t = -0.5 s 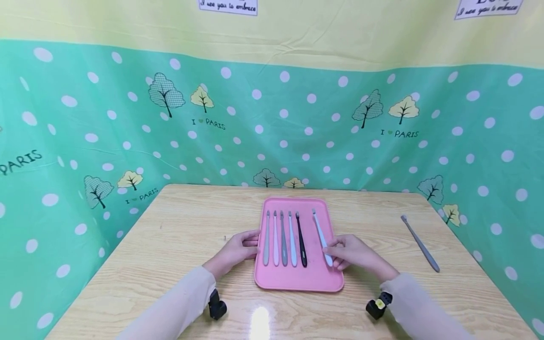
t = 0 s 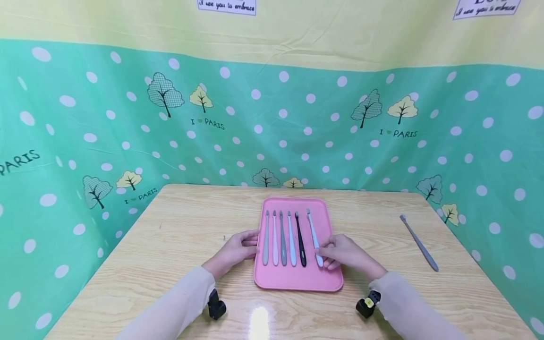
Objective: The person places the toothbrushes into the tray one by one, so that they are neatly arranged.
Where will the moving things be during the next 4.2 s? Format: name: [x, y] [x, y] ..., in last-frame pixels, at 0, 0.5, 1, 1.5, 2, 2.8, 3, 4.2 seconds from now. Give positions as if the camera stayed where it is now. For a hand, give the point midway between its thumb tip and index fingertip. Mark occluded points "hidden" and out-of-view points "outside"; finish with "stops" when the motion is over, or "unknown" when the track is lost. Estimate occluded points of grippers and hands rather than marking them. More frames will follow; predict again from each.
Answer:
right hand: [315, 253] [311, 254] [309, 253] [308, 247] [308, 248] [308, 247] [311, 246] [353, 240]

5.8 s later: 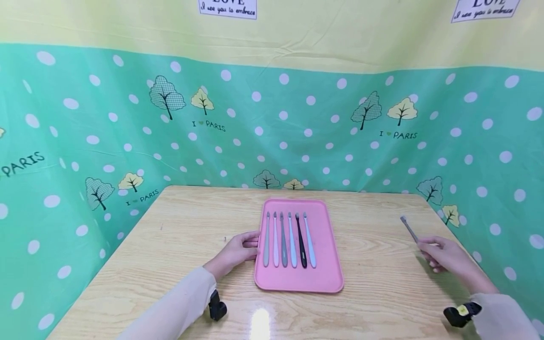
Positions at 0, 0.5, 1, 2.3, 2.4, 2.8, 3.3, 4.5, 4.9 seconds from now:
gray toothbrush: [419, 244] [420, 244] [419, 244] [421, 244] [422, 245] [422, 245] [417, 244] [389, 236] [374, 235]
right hand: [420, 244] [427, 249] [430, 253] [426, 262] [427, 262] [427, 263] [421, 262] [393, 253] [378, 250]

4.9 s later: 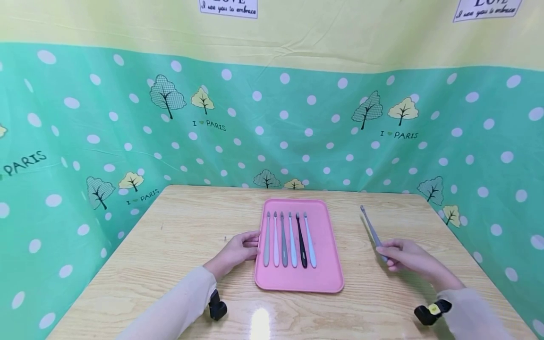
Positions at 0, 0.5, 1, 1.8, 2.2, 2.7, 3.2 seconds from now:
gray toothbrush: [375, 235] [358, 236] [343, 238] [327, 237] [323, 239] stops
right hand: [379, 251] [360, 254] [345, 258] [329, 257] [324, 257] stops

